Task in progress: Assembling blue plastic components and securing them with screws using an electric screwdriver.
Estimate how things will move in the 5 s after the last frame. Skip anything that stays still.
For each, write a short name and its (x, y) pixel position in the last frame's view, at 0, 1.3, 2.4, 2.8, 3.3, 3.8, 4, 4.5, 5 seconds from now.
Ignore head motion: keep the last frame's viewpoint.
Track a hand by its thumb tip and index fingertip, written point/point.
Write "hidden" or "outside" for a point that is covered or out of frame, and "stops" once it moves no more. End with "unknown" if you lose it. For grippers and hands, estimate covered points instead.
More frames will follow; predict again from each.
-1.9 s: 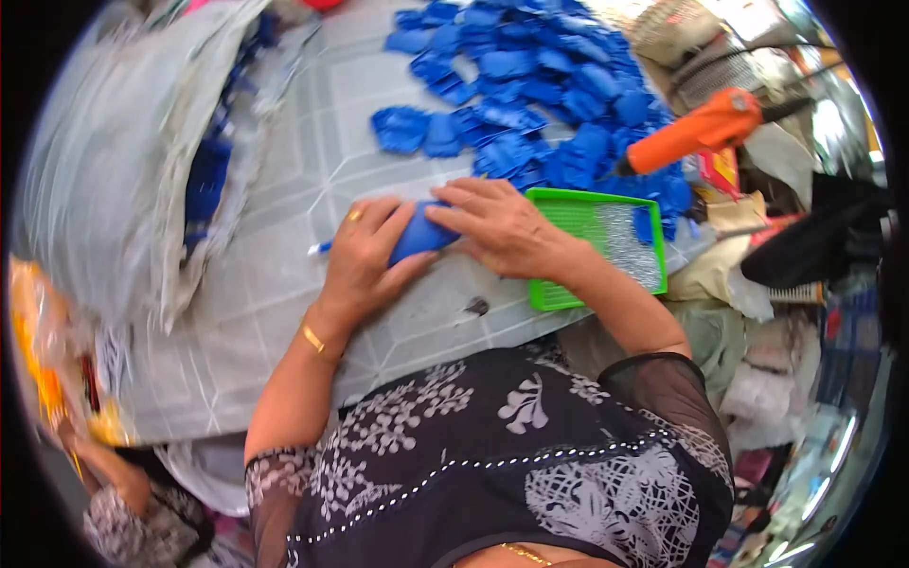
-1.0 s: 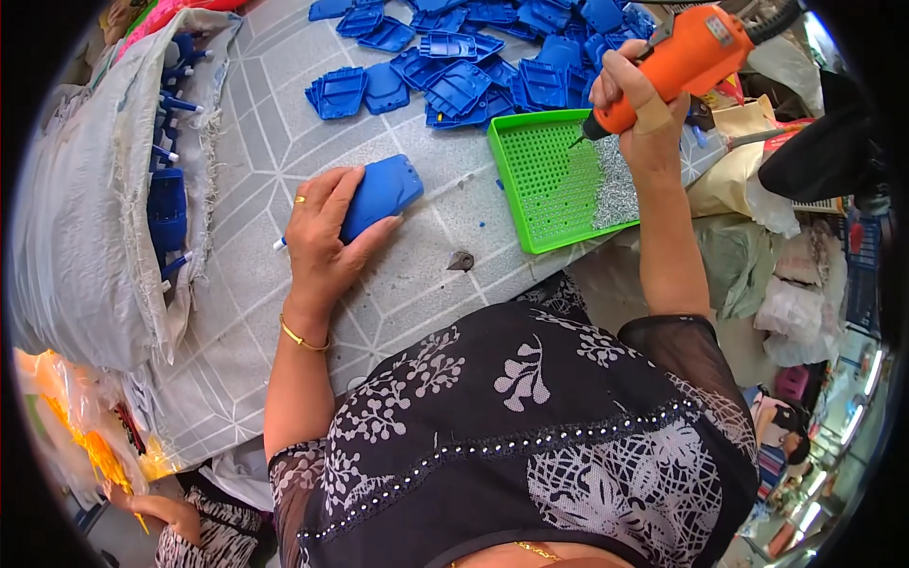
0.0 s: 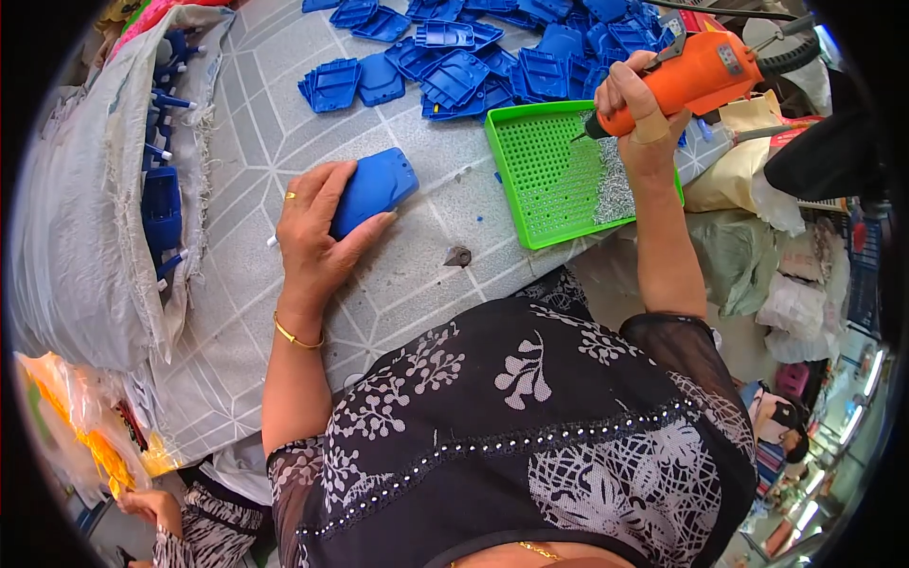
orange electric screwdriver: (682, 82) (437, 48) (479, 28) outside stops
blue plastic toy body with cover: hidden (363, 195) (367, 192) (246, 268) (288, 451) hidden hidden hidden hidden
blue plastic toy body with white tip: hidden hidden hidden hidden (183, 190) (197, 185) (249, 152) (329, 211) (327, 205)
blue plastic battery cover: hidden hidden hidden hidden hidden hidden (319, 50) (323, 50) (327, 163)
right hand: (616, 68)/(625, 70) (418, 50)/(445, 55) (413, 68)/(437, 60) (581, 76)/(601, 74) (351, 53)/(356, 25) (195, 175)/(211, 168) (262, 150)/(275, 146) (338, 54)/(338, 40) (334, 125)/(327, 117)

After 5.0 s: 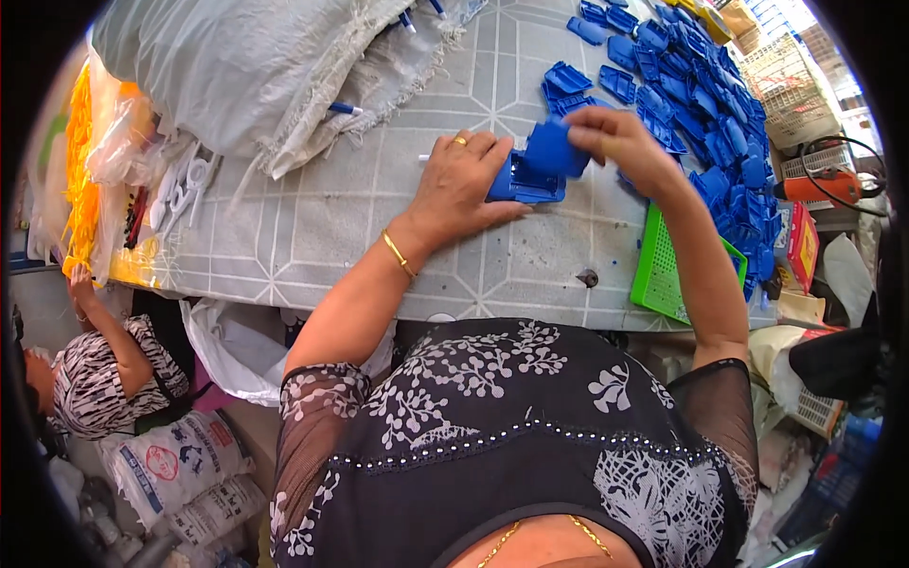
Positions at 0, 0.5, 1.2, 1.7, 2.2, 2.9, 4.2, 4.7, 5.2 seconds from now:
orange electric screwdriver: (821, 187) (821, 187) (821, 187) (821, 187) (820, 212) (801, 254) (738, 175) (702, 171) (700, 176)
blue plastic toy body with white tip: (514, 176) (515, 179) (519, 183) (527, 200) (520, 203) (515, 202) (535, 203) stops
blue plastic battery cover: (557, 149) (544, 175) (541, 180) (565, 201) stops
left hand: (519, 212)/(512, 143) (522, 210)/(515, 149) (525, 214)/(523, 155) (536, 230)/(536, 175) (527, 232)/(535, 175) (525, 228)/(535, 173) (538, 234)/(542, 177) stops
right hand: (572, 130)/(562, 119) (558, 206)/(547, 161) (557, 209)/(535, 170) (796, 219)/(817, 232) (788, 179)/(793, 175) (756, 232)/(763, 238) (707, 159)/(710, 177) (687, 161)/(690, 174) (675, 164)/(677, 177)

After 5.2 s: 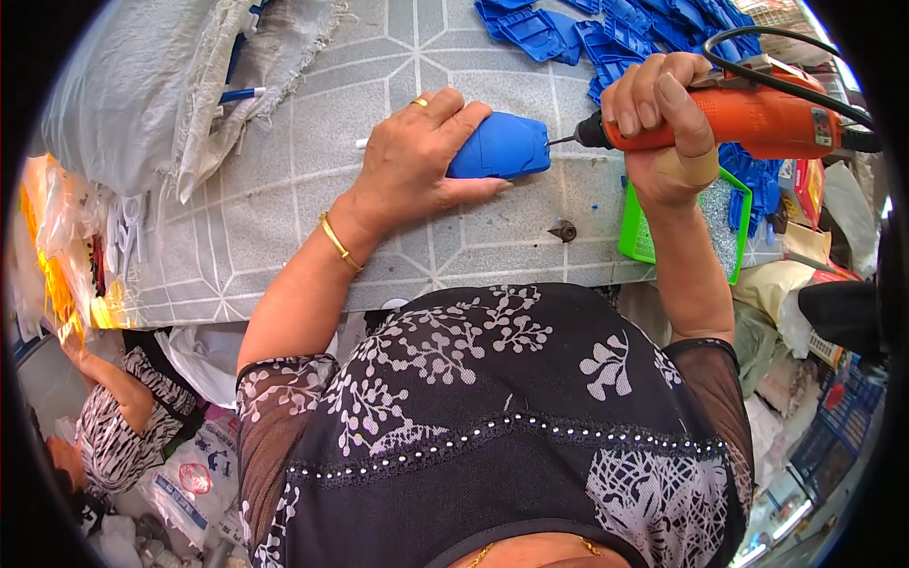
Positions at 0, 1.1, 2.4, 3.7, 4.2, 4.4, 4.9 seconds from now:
orange electric screwdriver: (727, 116) (739, 130) (825, 136) stops
blue plastic toy body with white tip: (487, 146) (175, 308) hidden hidden hidden hidden hidden
blue plastic battery cover: (518, 145) (185, 285) hidden hidden hidden hidden hidden
blue plastic toy body with white tip: hidden hidden outside (473, 120) (467, 149) (467, 122) (459, 137)
blue plastic battery cover: hidden hidden hidden (507, 37) (499, 132) (514, 112) (501, 115)
left hand: (498, 185)/(488, 113) (205, 315)/(165, 298) (352, 250)/(333, 240) (475, 167)/(452, 89) (482, 107)/(474, 53) (491, 131)/(451, 62) (477, 169)/(456, 99)
right hand: (664, 83)/(668, 100) (756, 96)/(745, 89) outside (525, 39)/(522, 10) (537, 165)/(521, 118) (547, 150)/(534, 101) (543, 137)/(517, 100)

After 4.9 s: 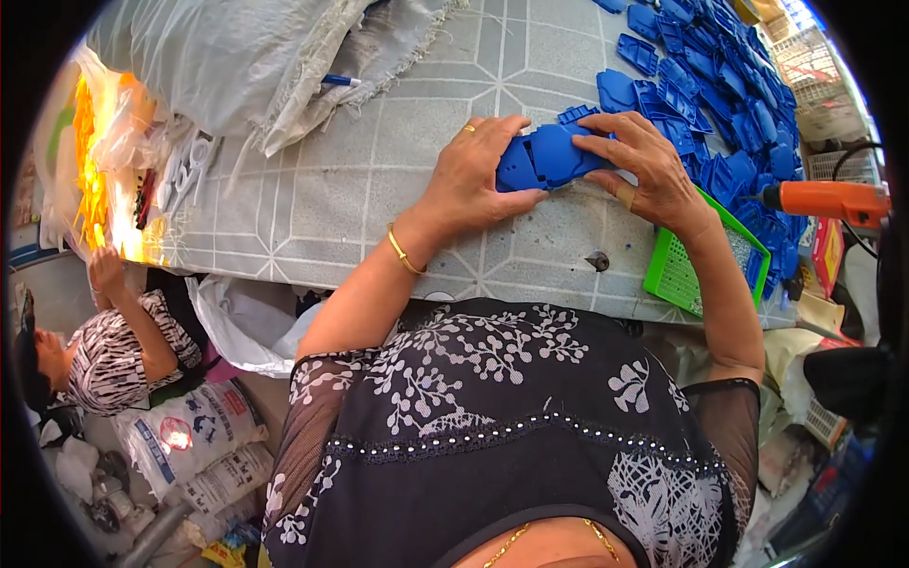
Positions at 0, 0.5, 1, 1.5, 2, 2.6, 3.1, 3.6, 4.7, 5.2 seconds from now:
orange electric screwdriver: (831, 200) (831, 200) (831, 200) (831, 200) (831, 200) (831, 200) (831, 200) (813, 144) (812, 261) (806, 259)
blue plastic toy body with white tip: (525, 163) (526, 167) (524, 168) (528, 170) (531, 171) (543, 173) (544, 181) stops
blue plastic battery cover: (564, 152) (563, 157) (564, 156) (563, 162) (568, 161) (568, 167) (567, 176) (572, 180) (565, 178) (564, 177)
left hand: (535, 194)/(529, 130) (533, 196)/(535, 132) (534, 197)/(538, 137) (548, 207)/(543, 134) (551, 204)/(541, 132) (554, 212)/(555, 137) (543, 210)/(551, 152) (550, 215)/(554, 156) (536, 205)/(552, 152) (536, 205)/(552, 151)
right hand: (595, 177)/(579, 141) (596, 185)/(578, 149) (598, 184)/(579, 147) (596, 189)/(578, 154) (601, 191)/(584, 154) (600, 193)/(578, 158) (817, 227)/(840, 244) (811, 154)/(809, 130) (785, 222)/(788, 232) (778, 221)/(781, 231)

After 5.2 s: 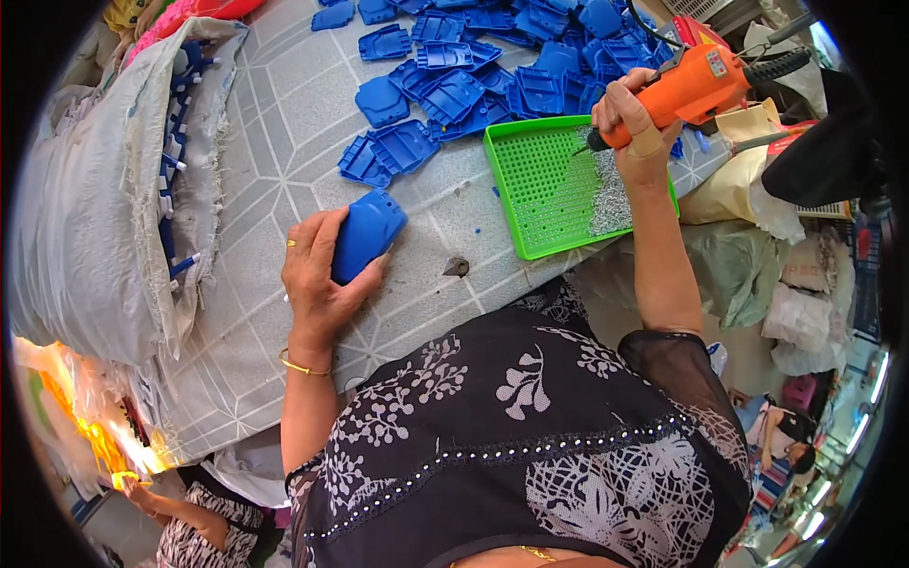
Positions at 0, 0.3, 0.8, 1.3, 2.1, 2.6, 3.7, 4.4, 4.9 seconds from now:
orange electric screwdriver: (675, 97) (673, 97) (676, 83) (228, 200) (175, 301) (150, 359) (532, 69) (535, 42) outside
blue plastic toy body with white tip: (359, 240) (360, 240) (360, 240) (366, 235) (366, 235) (366, 235) (214, 374) hidden hidden
blue plastic battery cover: (376, 219) (377, 219) (376, 220) (382, 216) (383, 215) (383, 216) (206, 348) hidden hidden
blue plastic toy body with white tip: hidden hidden hidden hidden hidden hidden hidden (200, 236) (295, 230)
left hand: (375, 257)/(347, 209) (374, 256)/(347, 209) (377, 258)/(345, 211) (388, 256)/(352, 207) (388, 256)/(353, 207) (390, 255)/(354, 209) (237, 383)/(199, 368) (270, 450)/(273, 438) (282, 337)/(259, 314)
right hand: (611, 86)/(624, 92) (607, 88)/(621, 95) (628, 68)/(640, 70) (398, 88)/(420, 79) (376, 111)/(393, 100) (370, 135)/(398, 123) (555, 72)/(574, 45) (202, 253)/(203, 235) (351, 265)/(362, 281)

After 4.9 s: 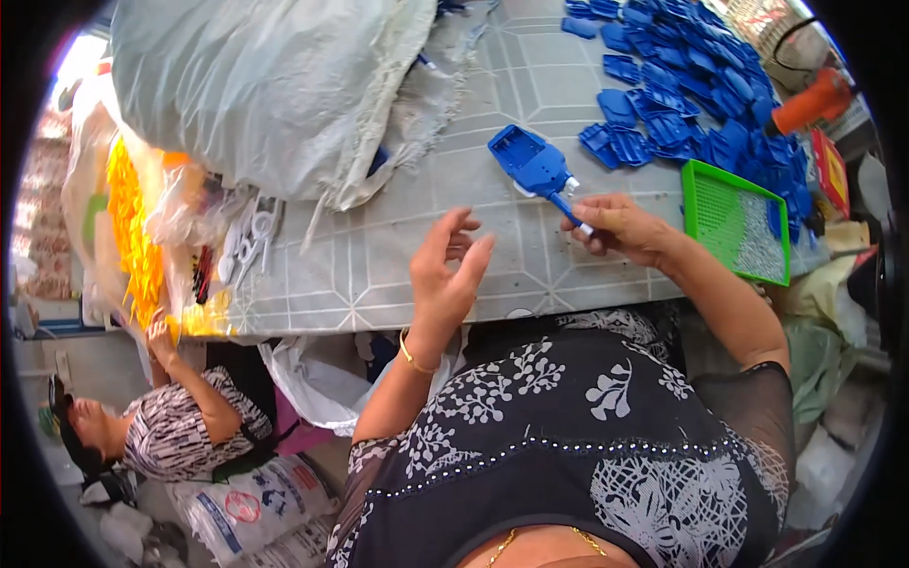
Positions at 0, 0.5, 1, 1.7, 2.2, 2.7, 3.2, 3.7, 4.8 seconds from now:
blue plastic toy body with white tip: (531, 162) (528, 204) (575, 216) (569, 224) (573, 217) (576, 225) (586, 217) (585, 210) (572, 223)
blue plastic battery cover: (601, 145) (606, 144) (622, 188) (609, 211) (604, 209) (608, 217) (610, 211) (605, 204) (609, 213)
left hand: (480, 239)/(464, 211) (540, 208)/(521, 180) (584, 243)/(561, 191) (588, 244)/(568, 196) (588, 242)/(578, 193) (592, 252)/(585, 206) (589, 248)/(585, 201) (592, 241)/(578, 198) (591, 248)/(578, 197)
right hand: (570, 210)/(564, 230) (616, 182)/(609, 167) (621, 197)/(604, 161) (611, 229)/(599, 186) (616, 231)/(592, 193) (622, 238)/(597, 204) (631, 230)/(603, 199) (621, 218)/(596, 186) (621, 231)/(596, 202)

